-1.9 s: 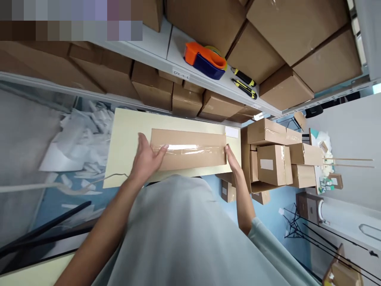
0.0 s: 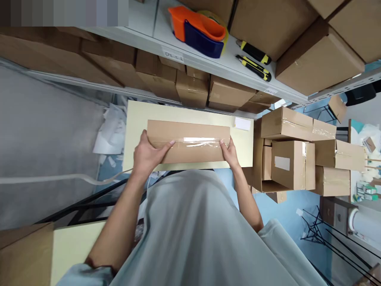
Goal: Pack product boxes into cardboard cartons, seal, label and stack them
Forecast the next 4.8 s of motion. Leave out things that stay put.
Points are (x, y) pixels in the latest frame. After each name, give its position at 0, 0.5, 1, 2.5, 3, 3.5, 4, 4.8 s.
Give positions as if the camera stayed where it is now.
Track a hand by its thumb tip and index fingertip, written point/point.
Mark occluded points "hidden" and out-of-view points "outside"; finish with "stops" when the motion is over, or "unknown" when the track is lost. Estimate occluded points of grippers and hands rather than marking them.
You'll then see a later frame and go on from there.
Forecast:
flat brown cardboard carton: (189, 142) (185, 131) (189, 130) (194, 117) (191, 131) (195, 131) (193, 128) (193, 128)
left hand: (171, 140)/(153, 131) (161, 130)/(143, 117) (152, 145)/(152, 146) (163, 105)/(161, 104) (162, 125)/(159, 116) (162, 146)/(162, 140) (197, 133)/(194, 119) (234, 129)/(237, 122)
right hand: (222, 136)/(227, 130) (222, 135)/(224, 125) (217, 156)/(221, 147) (227, 110)/(226, 116) (227, 129)/(224, 126) (221, 154)/(223, 146) (231, 146)/(232, 141) (231, 127)/(229, 126)

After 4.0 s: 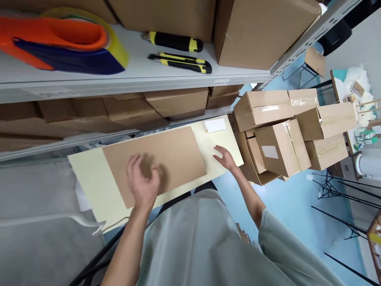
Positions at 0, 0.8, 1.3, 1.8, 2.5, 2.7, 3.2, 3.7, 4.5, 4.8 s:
white label with yellow corner: (215, 125) (215, 125) (216, 124) (223, 126) (232, 129) (236, 139) (210, 151) (100, 217) (84, 224) (69, 249)
left hand: (156, 168)/(145, 154) (207, 138)/(208, 128) (207, 138)/(208, 129) (217, 132)/(221, 120) (218, 130)/(222, 122) (224, 129)/(224, 122) (194, 167)/(200, 159) (88, 222)/(115, 202) (95, 252)/(115, 227) (30, 246)/(73, 220)
right hand: (212, 155)/(212, 148) (207, 133)/(204, 132) (212, 129)/(211, 129) unknown

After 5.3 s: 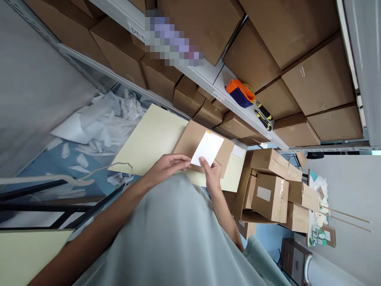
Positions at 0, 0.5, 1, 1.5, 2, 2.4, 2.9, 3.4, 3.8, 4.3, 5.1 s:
white label with yellow corner: (207, 149) (213, 148) (203, 150) (200, 158) (202, 163) (198, 155) (188, 157) (156, 162) (159, 157) (168, 153) (185, 145)
translucent label backing paper: hidden hidden hidden hidden (196, 149) (187, 162) (178, 155) (139, 162) (144, 153) hidden hidden
left hand: (194, 163)/(192, 163) (202, 164)/(196, 165) (204, 166)/(198, 167) (205, 168)/(200, 170) (192, 163)/(187, 164) (152, 150)/(149, 150) (154, 150)/(158, 153) (145, 152)/(152, 154) (138, 146)/(143, 148) unknown
right hand: (200, 157)/(199, 159) (206, 156)/(205, 159) (204, 157)/(204, 154) (202, 166)/(201, 169) (215, 163)/(213, 165) (216, 161)/(216, 164) (196, 160)/(197, 165) (158, 164)/(162, 171) (164, 160)/(169, 168) (175, 157)/(177, 164) (196, 159)/(195, 162)

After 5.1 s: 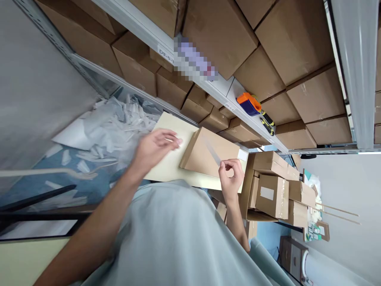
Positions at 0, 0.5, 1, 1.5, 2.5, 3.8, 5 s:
white label with yellow corner: (212, 152) (226, 161) (232, 166) (228, 167) (215, 157) stops
left hand: (184, 140)/(175, 137) (223, 164)/(217, 166) (229, 168)/(221, 169) (225, 168)/(217, 168) (210, 155)/(207, 158) stops
right hand: (222, 163)/(220, 166) (217, 180)/(214, 180) (239, 168)/(236, 169) (234, 169)/(232, 170) (220, 159)/(217, 160) stops

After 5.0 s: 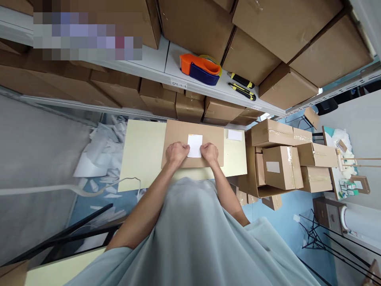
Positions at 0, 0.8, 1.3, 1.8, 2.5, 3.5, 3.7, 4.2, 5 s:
flat brown cardboard carton: (193, 144) (193, 144) (193, 144) (193, 144) (193, 144) (183, 144) (177, 142) stops
white label with yellow corner: (195, 145) (194, 145) (193, 145) (193, 145) (193, 145) (184, 142) stops
orange and blue tape dispenser: (201, 68) (201, 68) (201, 68) (201, 68) (201, 68) (201, 68) (201, 68) (193, 66) (198, 129)
left hand: (188, 146)/(186, 149) (192, 156)/(192, 140) (191, 148)/(193, 137) (191, 153)/(193, 140) (190, 151)/(191, 139) (158, 153)/(147, 145) (158, 123)/(146, 110) (195, 91)/(189, 77) (191, 145)/(195, 141)
right hand: (202, 147)/(202, 149) (194, 154)/(197, 139) (196, 150)/(197, 138) (195, 151)/(196, 140) (193, 150)/(195, 138) (210, 152)/(214, 146) (213, 126)/(222, 116) (198, 79)/(200, 65) (197, 136)/(197, 130)

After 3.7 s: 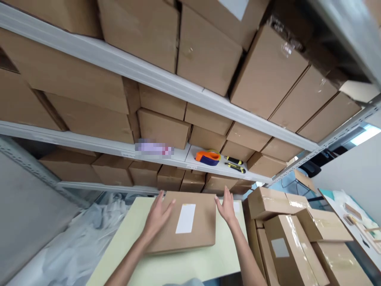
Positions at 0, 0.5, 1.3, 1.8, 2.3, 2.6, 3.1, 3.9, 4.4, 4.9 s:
orange and blue tape dispenser: (208, 158) (204, 157) (204, 202) (192, 228) (174, 242) (157, 260) (182, 267) (224, 268) (224, 273) (233, 250)
left hand: (172, 200)/(164, 190) (204, 172)/(201, 164) (196, 219)/(199, 214) (179, 248)/(188, 239) (134, 258)/(134, 236) (117, 281)/(118, 259) outside (208, 285)/(215, 268) (208, 280)/(209, 265) (199, 257)/(193, 256)
right hand: (216, 197)/(223, 187) (206, 163)/(208, 155) (202, 209)/(202, 203) (188, 236)/(186, 233) (158, 264)/(169, 248) (170, 275)/(167, 264) (198, 274)/(189, 276) (230, 281)/(228, 280) outside/(231, 281) (235, 263)/(237, 252)

